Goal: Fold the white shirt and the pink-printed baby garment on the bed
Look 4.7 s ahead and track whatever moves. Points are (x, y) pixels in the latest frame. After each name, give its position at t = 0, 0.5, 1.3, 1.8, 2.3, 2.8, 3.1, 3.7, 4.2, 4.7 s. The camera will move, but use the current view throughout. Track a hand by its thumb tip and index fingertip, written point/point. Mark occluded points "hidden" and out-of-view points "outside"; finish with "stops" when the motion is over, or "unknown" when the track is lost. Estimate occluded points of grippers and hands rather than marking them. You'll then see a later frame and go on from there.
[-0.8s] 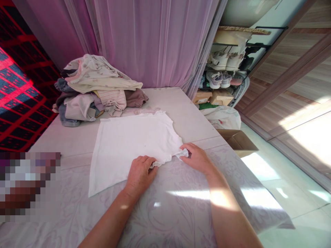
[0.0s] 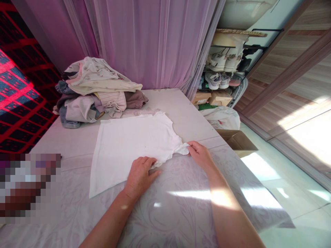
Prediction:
left hand: (158, 169)/(157, 163) (155, 160)/(154, 162) (150, 159)/(152, 153) (155, 161)/(157, 160) (158, 167)/(161, 163) (160, 165)/(166, 160) (160, 166)/(166, 161) (162, 167)/(169, 166) (163, 169)/(169, 162) (164, 170)/(169, 161)
right hand: (188, 146)/(185, 147) (186, 146)/(185, 140) (178, 148)/(176, 150) (178, 148)/(175, 149) (181, 152)/(179, 154) (183, 156)/(176, 158) (171, 154)/(177, 159) (179, 154)/(177, 140) (189, 155)/(180, 156) (173, 149)/(168, 145)

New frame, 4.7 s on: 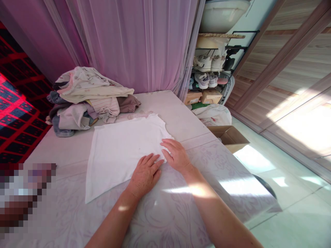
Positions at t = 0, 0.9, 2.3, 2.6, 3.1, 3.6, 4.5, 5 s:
right hand: (165, 149)/(160, 146) (173, 141)/(174, 140) (168, 126)/(167, 128) (183, 123)/(181, 126) (189, 124)/(188, 124) (184, 123)/(178, 122) (132, 165)/(133, 148) (124, 178)/(123, 161)

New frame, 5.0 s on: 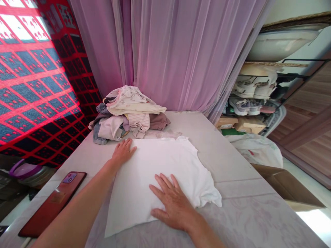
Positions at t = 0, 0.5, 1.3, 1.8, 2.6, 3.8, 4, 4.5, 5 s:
left hand: (135, 147)/(132, 140) (145, 147)/(143, 140) (141, 145)/(139, 139) (142, 145)/(138, 138) (142, 174)/(141, 162) (114, 232)/(114, 234) (105, 242)/(112, 237) (108, 234)/(109, 235) (116, 216)/(117, 212)

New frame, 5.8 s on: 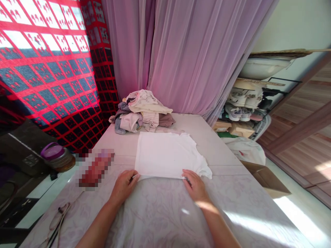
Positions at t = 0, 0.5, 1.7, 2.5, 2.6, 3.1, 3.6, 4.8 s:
left hand: (139, 176)/(137, 180) (133, 183)/(138, 181) (132, 185)/(138, 184) (131, 184)/(138, 183) (131, 184)/(137, 183) (142, 189)/(140, 186) (141, 183)/(140, 185) (144, 151)/(140, 149)
right hand: (185, 179)/(181, 176) (188, 182)/(184, 181) (191, 183)/(184, 183) (189, 182)/(183, 181) (188, 182)/(183, 180) (186, 178)/(182, 177) (186, 175)/(182, 174) (197, 168)/(196, 157)

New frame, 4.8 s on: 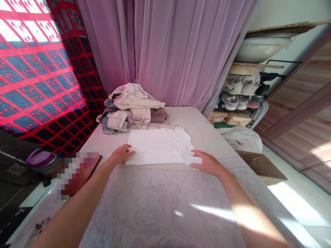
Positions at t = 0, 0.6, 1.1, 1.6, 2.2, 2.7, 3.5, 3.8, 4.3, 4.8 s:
left hand: (134, 151)/(131, 148) (130, 149)/(130, 142) (133, 153)/(128, 145) (137, 155)/(138, 149) (145, 162)/(144, 151) (141, 159)/(142, 152) (129, 146)/(127, 146) (131, 148)/(125, 142) (130, 152)/(126, 145) (130, 155)/(131, 148)
right hand: (191, 164)/(191, 152) (199, 157)/(195, 153) (196, 154)/(196, 156) (194, 158)/(188, 152) (174, 159)/(170, 155) (197, 154)/(197, 153) (197, 151)/(196, 149) (195, 152)/(196, 149) (197, 149)/(196, 141) (197, 152)/(196, 145)

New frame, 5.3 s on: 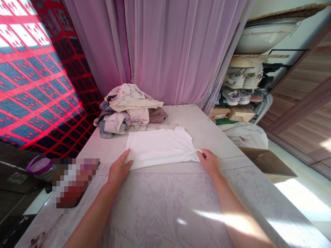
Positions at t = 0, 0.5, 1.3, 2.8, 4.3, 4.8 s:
left hand: (131, 159)/(129, 149) (150, 166)/(150, 156) (152, 169)/(149, 154) (146, 162)/(146, 154) (126, 164)/(126, 157) (134, 163)/(137, 159)
right hand: (197, 151)/(197, 154) (175, 149)/(178, 151) (164, 165)/(162, 156) (172, 166)/(168, 161) (202, 155)/(202, 149) (191, 155)/(188, 151)

